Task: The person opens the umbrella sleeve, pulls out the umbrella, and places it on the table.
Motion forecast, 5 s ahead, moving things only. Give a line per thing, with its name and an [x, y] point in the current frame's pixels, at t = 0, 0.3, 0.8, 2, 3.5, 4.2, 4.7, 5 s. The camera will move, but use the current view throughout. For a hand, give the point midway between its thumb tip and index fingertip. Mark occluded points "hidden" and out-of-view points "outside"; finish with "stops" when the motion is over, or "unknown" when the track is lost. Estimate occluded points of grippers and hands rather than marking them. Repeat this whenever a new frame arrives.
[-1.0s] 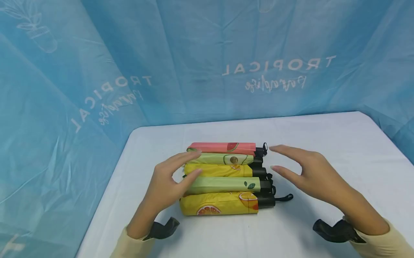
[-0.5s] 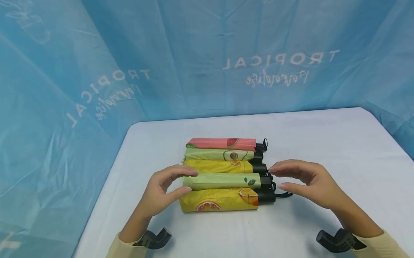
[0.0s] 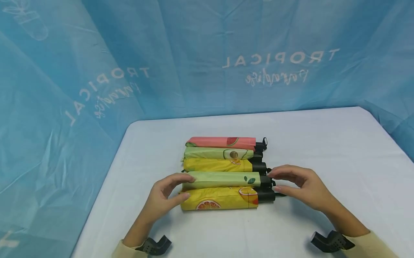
black and pink folded umbrella: [266, 196] [266, 196] [265, 194] [270, 202] [278, 197] [284, 198] [288, 198] [291, 199]
left hand: [186, 185] [191, 190] [194, 195] [201, 200] [193, 196] [190, 199] [187, 198] [185, 198]
right hand: [268, 181] [267, 184] [263, 188] [254, 201] [273, 194] [284, 194] [295, 194] [304, 195]

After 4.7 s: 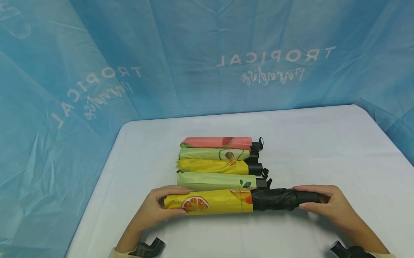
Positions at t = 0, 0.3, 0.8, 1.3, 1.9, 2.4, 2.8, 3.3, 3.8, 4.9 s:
yellow sleeve with large orange-slice print: [208, 201] [207, 202] [204, 200] [207, 202] [199, 200] [196, 212] [201, 215] [200, 213] [202, 210] [202, 210]
black and pink folded umbrella: [285, 199] [288, 200] [291, 199] [298, 203] [303, 202] [315, 211] [314, 212] [310, 209] [303, 218] [303, 218]
left hand: [182, 201] [180, 201] [176, 199] [174, 197] [165, 196] [163, 204] [169, 205] [173, 206] [167, 196] [182, 175]
right hand: [292, 195] [301, 195] [310, 195] [319, 198] [331, 197] [344, 205] [342, 206] [337, 204] [336, 196] [257, 172]

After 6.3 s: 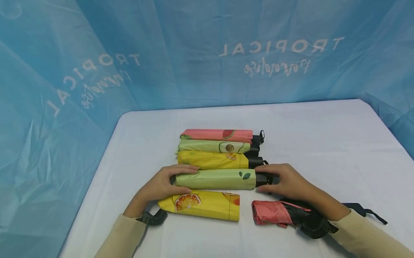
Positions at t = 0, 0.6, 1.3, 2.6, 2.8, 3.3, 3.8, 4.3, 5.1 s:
light green sleeve with leaf print: [215, 179] [216, 180] [218, 174] [213, 175] [211, 176] [209, 178] [206, 176] [205, 179] [205, 188]
black folded umbrella with yellow tip: [263, 179] [263, 180] [269, 173] [278, 171] [280, 173] [292, 177] [303, 177] [310, 183] [316, 192]
left hand: [191, 181] [191, 181] [188, 175] [182, 177] [180, 176] [178, 176] [175, 175] [173, 177] [176, 188]
right hand: [250, 180] [250, 180] [254, 174] [276, 170] [283, 171] [309, 175] [332, 177] [344, 183] [350, 189]

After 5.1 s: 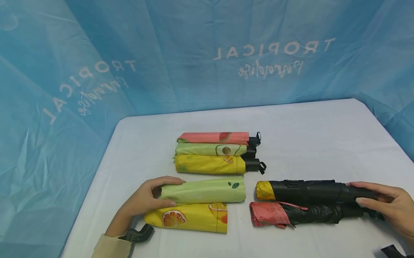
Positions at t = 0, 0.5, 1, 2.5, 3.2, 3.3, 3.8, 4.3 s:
light green sleeve with leaf print: [203, 191] [207, 195] [203, 202] stops
black folded umbrella with yellow tip: [314, 191] [310, 190] [309, 190] [285, 181] stops
left hand: [174, 192] [179, 197] [174, 201] [177, 160] [184, 168] [186, 169] [190, 169] [190, 169]
right hand: [347, 188] [341, 188] [340, 189] [248, 158] [246, 165] [246, 166] [240, 168] [240, 169]

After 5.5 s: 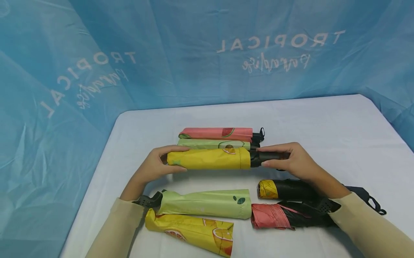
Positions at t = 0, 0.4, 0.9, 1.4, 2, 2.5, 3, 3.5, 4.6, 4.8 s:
yellow sleeve with small citrus print: [209, 158] [205, 159] [203, 159] [202, 160] [198, 160] [198, 161] [195, 159] [196, 167] [202, 175] [203, 174]
black folded umbrella with yellow tip: [267, 157] [267, 156] [274, 159] [279, 161] [284, 160] [289, 162] [293, 161] [306, 167] [308, 173] [298, 175]
left hand: [183, 159] [179, 159] [177, 159] [176, 159] [172, 159] [171, 159] [167, 158] [170, 163] [176, 170] [167, 158]
right hand: [256, 156] [261, 154] [274, 156] [287, 157] [297, 158] [306, 160] [317, 160] [331, 165] [325, 169] [324, 158]

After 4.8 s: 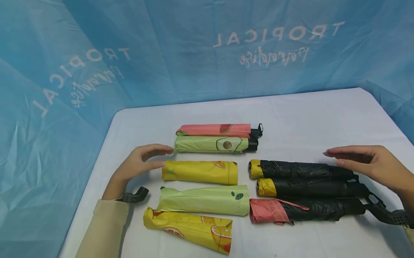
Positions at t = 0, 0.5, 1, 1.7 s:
left hand: [164, 156] [171, 135] [179, 139] [185, 146]
right hand: [323, 154] [251, 125] [242, 138] [241, 146]

